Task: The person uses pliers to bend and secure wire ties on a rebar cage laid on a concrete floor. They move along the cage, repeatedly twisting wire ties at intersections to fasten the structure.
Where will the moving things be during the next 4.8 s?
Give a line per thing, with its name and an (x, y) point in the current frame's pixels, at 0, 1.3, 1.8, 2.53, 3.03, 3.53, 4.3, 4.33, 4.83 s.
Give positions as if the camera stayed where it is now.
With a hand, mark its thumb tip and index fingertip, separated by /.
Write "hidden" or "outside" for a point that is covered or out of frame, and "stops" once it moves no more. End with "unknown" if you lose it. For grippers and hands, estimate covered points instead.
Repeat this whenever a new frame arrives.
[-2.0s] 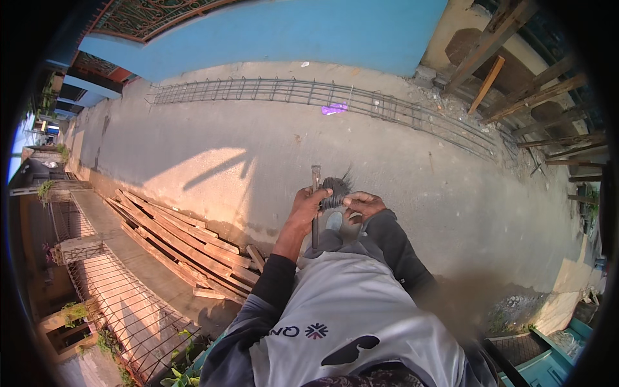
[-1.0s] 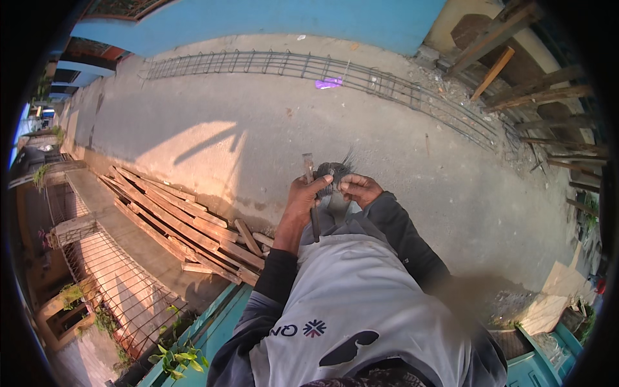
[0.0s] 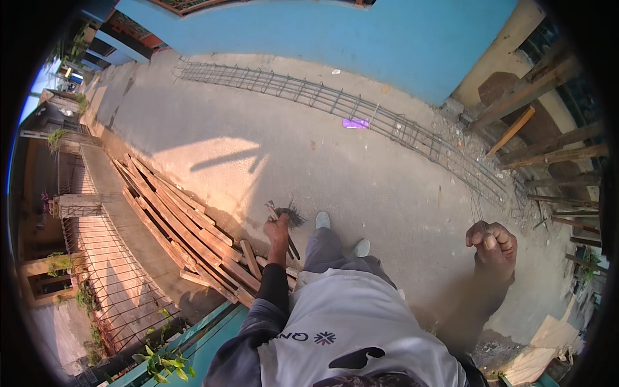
metal pincer pliers: (282, 230) (287, 93) (218, 82) (181, 77) (167, 90) (149, 89) (134, 86) (133, 87) (128, 93)
bundle of dark tie wire: (288, 216) (349, 87) stops
thin tie wire strands: (476, 205) (326, 78) hidden hidden (192, 74) (171, 74) (147, 79) (145, 79) (143, 76)
left hand: (286, 215)/(283, 216) (292, 77)/(300, 85) (215, 71)/(218, 73) (177, 71)/(178, 69) (162, 86)/(164, 84) (145, 88)/(146, 87) (132, 82)/(133, 82) (131, 83)/(133, 82) (126, 91)/(127, 90)
right hand: (489, 235)/(477, 239) (306, 98)/(304, 103) (274, 82)/(274, 86) (231, 50)/(233, 52) (218, 59)/(220, 62) (195, 55)/(197, 57) (161, 72)/(165, 74) (158, 73)/(162, 75) (158, 59)/(160, 62)

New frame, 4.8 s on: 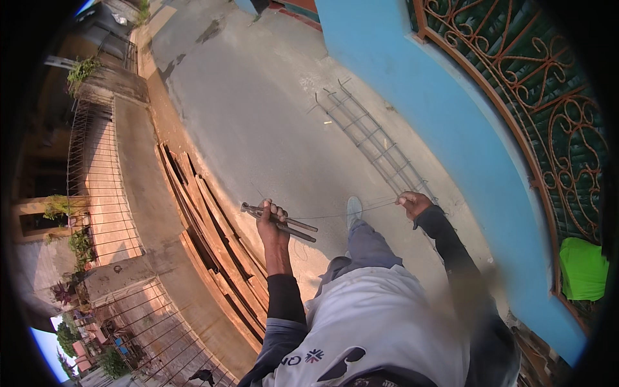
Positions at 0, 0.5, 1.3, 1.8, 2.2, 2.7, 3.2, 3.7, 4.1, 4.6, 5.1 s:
metal pincer pliers: (276, 221) (251, 179) (243, 107) (245, 108) (243, 107) (257, 102) (283, 114) (282, 117) (273, 110) (266, 99) (267, 97)
thin tie wire strands: (340, 215) (343, 128) (280, 126) (274, 118) (290, 113) (309, 108) (346, 107) (336, 96) (308, 97) (307, 89) (303, 106)
left hand: (266, 202)/(270, 201) (236, 165)/(239, 163) (241, 91)/(245, 92) (245, 92)/(248, 93) (239, 91)/(243, 91) (258, 85)/(262, 87) (301, 112)/(301, 118) (297, 111)/(293, 114) (270, 92)/(274, 95) (261, 79)/(269, 83) (258, 80)/(266, 85)
right hand: (397, 202)/(394, 207) (371, 127)/(364, 141) (328, 160)/(325, 161) (314, 147)/(306, 154) (325, 164)/(324, 171) (378, 126)/(372, 131) (393, 100)/(391, 105) (382, 89)/(380, 94) (355, 109)/(354, 113) (358, 100)/(356, 104) (329, 119)/(327, 122)

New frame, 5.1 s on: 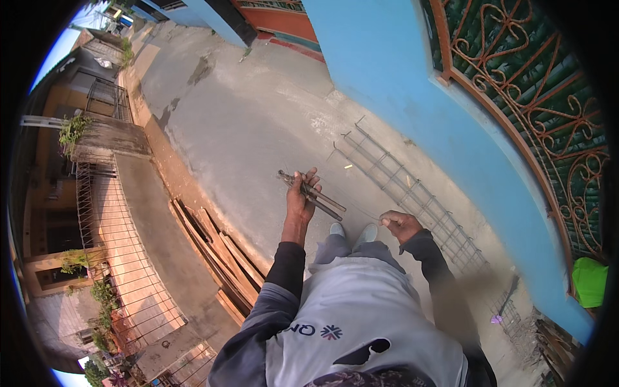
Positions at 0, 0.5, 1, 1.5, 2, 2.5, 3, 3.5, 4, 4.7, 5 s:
metal pincer pliers: (310, 193) (321, 211) (326, 223) (321, 221) (329, 205) (286, 156) (308, 154) (322, 168) (313, 163) (332, 170) (353, 182)
thin tie wire strands: (354, 206) (355, 207) (344, 205) (330, 226) (347, 202) (296, 176) hidden hidden hidden (307, 158) (306, 150)
left hand: (296, 172)/(306, 177) (336, 197)/(333, 204) (333, 205)/(331, 209) (314, 204)/(316, 204) (344, 200)/(339, 201) (291, 142)/(290, 144) (315, 145)/(315, 148) (320, 152)/(326, 164) (319, 150)/(311, 156) (316, 144)/(319, 154) (313, 133)/(318, 143)
right hand: (384, 222)/(381, 222) (382, 210)/(381, 211) (360, 203)/(360, 203) (348, 234)/(346, 233) (358, 191)/(356, 192) (307, 189)/(307, 188) (302, 174)/(318, 168) (315, 183)/(323, 177) (307, 171)/(318, 165) (319, 187)/(331, 178) (347, 194)/(350, 192)

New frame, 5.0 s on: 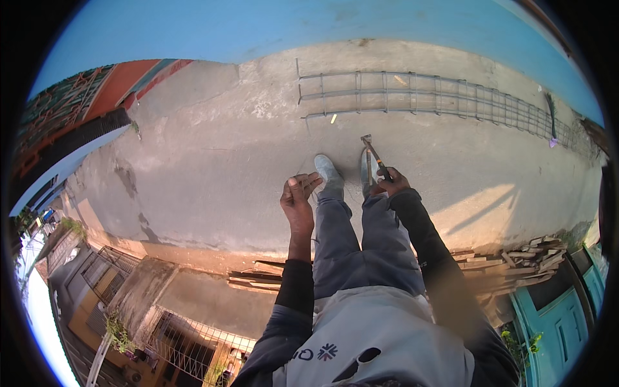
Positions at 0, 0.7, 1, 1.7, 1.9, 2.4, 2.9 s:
metal pincer pliers: (373, 159) (364, 218) (339, 201) (346, 177) (334, 160) (330, 137) (325, 136)
thin tie wire strands: (296, 180) (339, 162) (344, 169) (221, 145) (211, 135) (246, 116) (246, 116)
left hand: (292, 179)/(307, 176) (345, 163)/(348, 158) (348, 169)/(351, 165) (210, 148)/(216, 141) (217, 141)/(237, 144) (320, 111)/(317, 109) (326, 109)/(323, 111)
right hand: (381, 181)/(380, 173) (396, 245)/(383, 229) (358, 227)/(357, 214) (343, 196)/(344, 192) (330, 175)/(334, 171) (326, 147)/(331, 143) (320, 149)/(324, 142)

